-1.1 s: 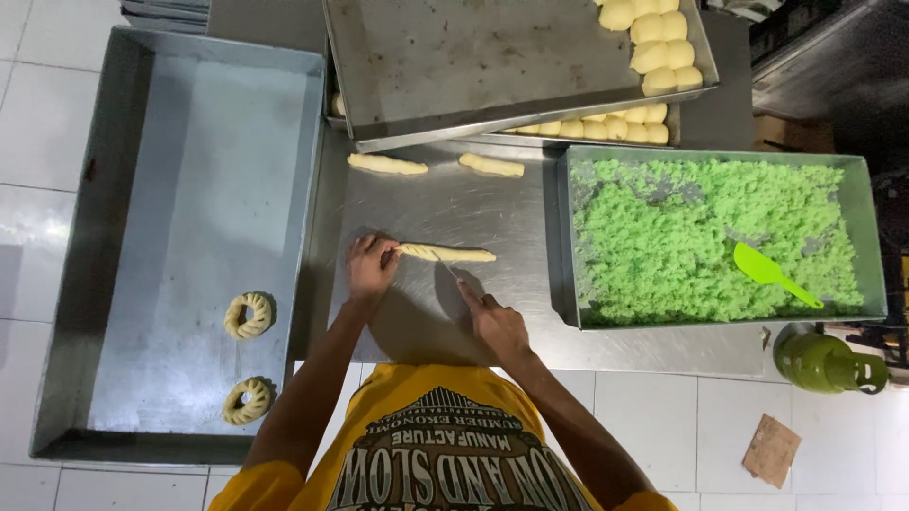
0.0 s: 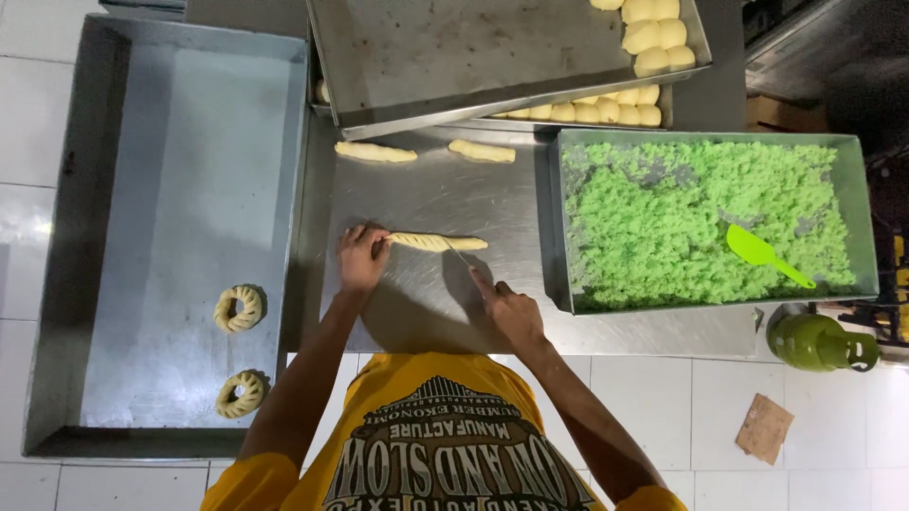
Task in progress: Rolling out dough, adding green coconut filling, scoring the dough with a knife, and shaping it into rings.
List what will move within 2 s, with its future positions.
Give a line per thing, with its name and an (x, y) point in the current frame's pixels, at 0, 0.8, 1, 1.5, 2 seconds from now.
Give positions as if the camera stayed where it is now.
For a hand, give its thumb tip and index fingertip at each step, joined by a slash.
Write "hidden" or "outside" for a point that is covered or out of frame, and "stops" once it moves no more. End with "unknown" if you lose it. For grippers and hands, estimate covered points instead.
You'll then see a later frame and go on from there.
small kitchen knife: (469, 265) (475, 269) (480, 267) (487, 270) (492, 274)
right hand: (490, 300)/(476, 268) (502, 303)/(482, 271) (509, 306)/(487, 271) (514, 308)/(495, 273) (517, 307)/(501, 274)

